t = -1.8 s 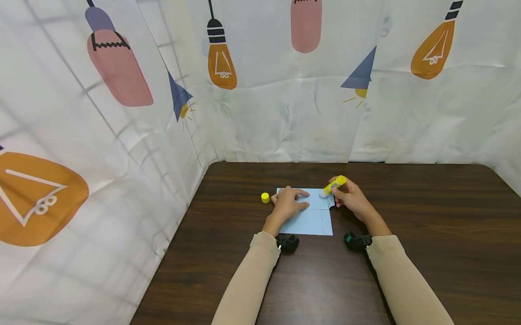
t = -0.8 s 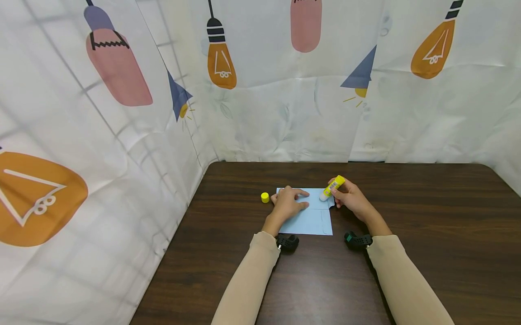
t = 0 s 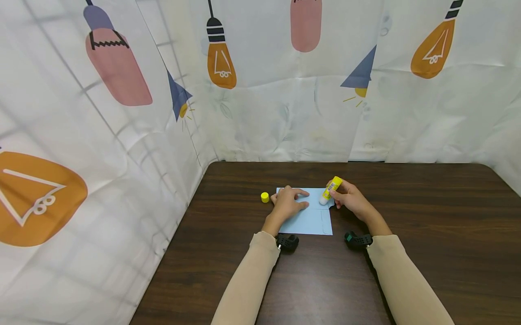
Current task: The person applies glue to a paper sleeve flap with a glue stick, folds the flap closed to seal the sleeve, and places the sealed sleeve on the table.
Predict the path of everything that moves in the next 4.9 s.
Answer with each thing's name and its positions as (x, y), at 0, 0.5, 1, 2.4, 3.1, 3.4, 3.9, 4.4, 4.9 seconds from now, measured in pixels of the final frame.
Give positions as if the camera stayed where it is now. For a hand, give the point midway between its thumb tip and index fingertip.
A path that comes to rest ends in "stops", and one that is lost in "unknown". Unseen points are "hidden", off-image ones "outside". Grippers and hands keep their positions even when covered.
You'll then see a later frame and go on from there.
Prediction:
yellow glue stick: (331, 190) (331, 191) (330, 192) (336, 187) (345, 183) (351, 182) (353, 182) stops
left hand: (303, 200) (303, 200) (303, 200) (303, 200) (303, 201) (305, 201) (313, 202) (316, 200) (318, 199)
right hand: (322, 188) (322, 190) (322, 190) (328, 184) (339, 180) (344, 179) (347, 179) stops

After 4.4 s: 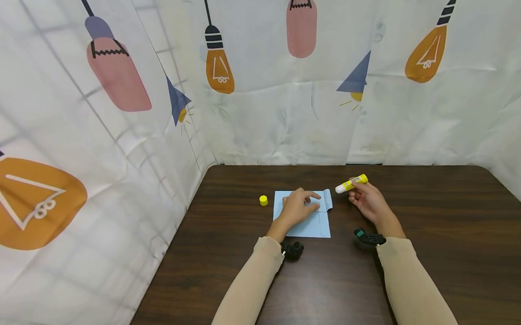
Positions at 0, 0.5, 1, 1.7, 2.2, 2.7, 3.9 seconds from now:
left hand: (314, 203) (316, 201) (321, 198) (326, 198) (329, 199) (328, 199) (315, 200)

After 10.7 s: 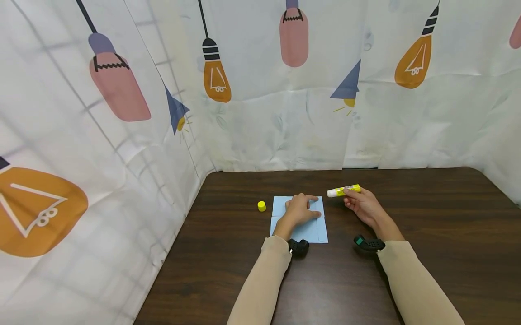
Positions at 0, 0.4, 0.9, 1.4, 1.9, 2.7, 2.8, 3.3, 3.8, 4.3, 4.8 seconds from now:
yellow glue stick: (344, 190) (344, 190) (342, 190) (339, 188) (335, 186) (328, 187) (328, 187) (319, 188) (316, 187) stops
left hand: (314, 207) (314, 207) (312, 209) (311, 206) (308, 194) (312, 189) (312, 189) (303, 186) stops
right hand: (339, 190) (339, 189) (338, 189) (335, 187) (331, 185) (324, 186) (324, 186) (320, 188) stops

